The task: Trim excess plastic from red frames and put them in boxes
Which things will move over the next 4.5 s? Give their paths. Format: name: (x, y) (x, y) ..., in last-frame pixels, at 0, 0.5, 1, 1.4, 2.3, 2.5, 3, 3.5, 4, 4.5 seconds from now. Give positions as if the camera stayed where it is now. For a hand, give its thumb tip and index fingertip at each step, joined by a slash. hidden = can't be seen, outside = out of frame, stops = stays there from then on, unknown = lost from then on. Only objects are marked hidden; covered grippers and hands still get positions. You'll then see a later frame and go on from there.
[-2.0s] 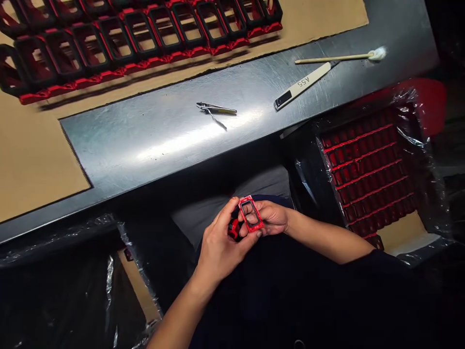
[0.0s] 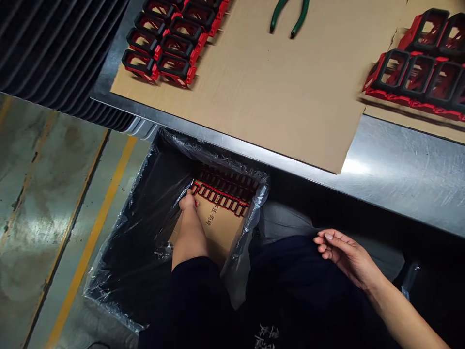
red and black plastic frame: hidden (192, 205) (363, 264) (372, 272) (376, 289) (380, 288) (366, 275) (375, 279) (378, 288) (379, 289)
right hand: (325, 235)/(318, 235) (328, 240)/(320, 240) (351, 286)/(352, 268) (367, 292)/(368, 274) (417, 298)/(387, 302) (413, 300)/(385, 303) (389, 307)/(368, 293) (392, 313)/(379, 306) (390, 314)/(377, 314) (403, 308)/(382, 288)

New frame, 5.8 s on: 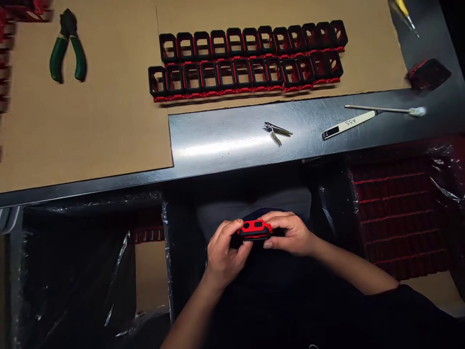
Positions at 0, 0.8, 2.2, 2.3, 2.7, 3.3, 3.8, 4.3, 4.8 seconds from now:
red and black plastic frame: (254, 230) (254, 229) (242, 236) (245, 235) (255, 238) (254, 239) (254, 237) (251, 237) (225, 241)
metal nail clipper: (277, 131) (277, 131) (278, 131) (278, 131) (277, 233) (274, 239) (274, 239) (272, 242) (262, 146)
left hand: (246, 233)/(244, 222) (265, 238)/(250, 235) (256, 258)/(233, 214) (259, 254)/(235, 213) (271, 266)/(248, 213) (269, 268)/(245, 214) (270, 264)/(247, 213) (267, 264)/(245, 213) (234, 269)/(221, 222)
right hand: (263, 248)/(256, 236) (261, 221)/(251, 224) (274, 139)/(279, 127) (278, 140)/(280, 130) (280, 244)/(277, 237) (272, 255)/(271, 252) (272, 254)/(270, 251) (272, 251)/(266, 255) (263, 156)/(263, 154)

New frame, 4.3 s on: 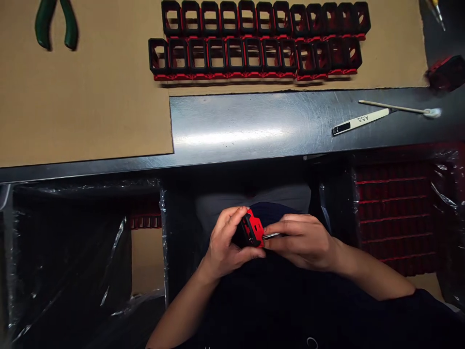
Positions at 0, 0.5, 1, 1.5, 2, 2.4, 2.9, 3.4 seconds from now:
red and black plastic frame: (251, 230) (225, 232) (226, 231) (237, 233) (242, 229) (242, 228) (243, 224) (248, 226)
metal nail clipper: (272, 237) (270, 137) (273, 114) stops
left hand: (266, 257)/(247, 206) (233, 261)/(221, 213) (240, 254)/(212, 211) (251, 255)/(226, 214) (256, 253)/(233, 209) (255, 248)/(233, 207) (253, 246)/(237, 205) (258, 253)/(244, 206)
right hand: (271, 246)/(265, 248) (269, 148)/(270, 146) (256, 210)/(250, 207) (245, 234)/(238, 231) (252, 228)/(246, 234) (252, 229)/(242, 226) (251, 228)/(245, 223) (257, 231)/(248, 223)

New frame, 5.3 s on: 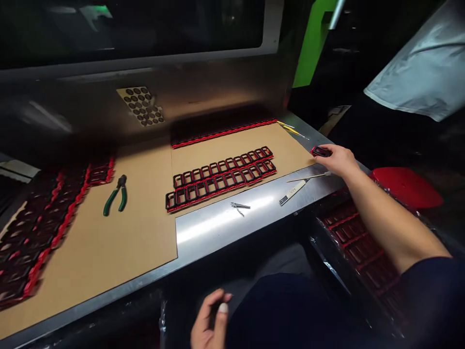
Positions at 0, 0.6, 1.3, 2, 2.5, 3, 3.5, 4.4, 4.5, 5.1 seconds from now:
pair of red and black plastic frames: (321, 152) (251, 296) (250, 298) (250, 306) (248, 308) stops
left hand: (232, 299)/(229, 288) (245, 285)/(250, 276) (248, 303)/(246, 299) (250, 308)/(251, 296) (255, 311)/(253, 304) (255, 316)/(250, 292) (251, 315)/(247, 291) (261, 324)/(235, 281) stops
right hand: (313, 161)/(313, 152) (260, 326)/(243, 275) (261, 332)/(245, 275) (259, 340)/(245, 282) (261, 348)/(243, 286) (260, 290)/(260, 307) (259, 304)/(257, 313) (257, 319)/(258, 326) (257, 318)/(257, 324) (258, 324)/(257, 324)

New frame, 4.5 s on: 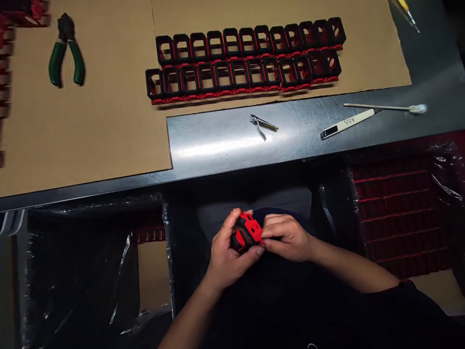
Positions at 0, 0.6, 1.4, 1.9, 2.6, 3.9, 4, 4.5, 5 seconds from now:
left hand: (261, 247)/(239, 207) (262, 246)/(241, 209) (260, 247)/(238, 209) (258, 246)/(243, 212) (267, 244)/(249, 213) (264, 239)/(247, 210) (265, 239)/(248, 210) (257, 243)/(239, 211) (254, 239)/(239, 211)
right hand: (259, 243)/(257, 246) (259, 247)/(256, 246) (266, 241)/(256, 243) (270, 241)/(257, 243) (268, 237)/(262, 248) (263, 242)/(271, 238) (260, 248)/(271, 240) (300, 165)/(298, 164) (271, 137)/(278, 125)

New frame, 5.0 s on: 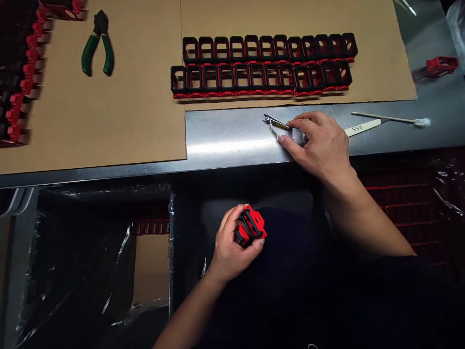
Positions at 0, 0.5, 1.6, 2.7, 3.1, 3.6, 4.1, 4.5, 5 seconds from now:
metal nail clipper: (277, 124) (283, 126) (282, 230) (281, 235) (279, 236) (273, 238) (289, 129) stops
left hand: (257, 235)/(245, 206) (258, 239)/(246, 206) (266, 243)/(258, 206) (266, 244)/(257, 207) (266, 250)/(256, 209) (258, 241)/(253, 209) (261, 249)/(234, 221) (265, 246)/(240, 218) (267, 247)/(242, 217)
right hand: (281, 138)/(288, 127) (286, 133)/(289, 124) (278, 243)/(277, 243) (277, 247)/(276, 244) (278, 247)/(273, 246) (274, 246)/(269, 245) (288, 138)/(294, 124) (261, 219)/(254, 218) (262, 230)/(252, 233)

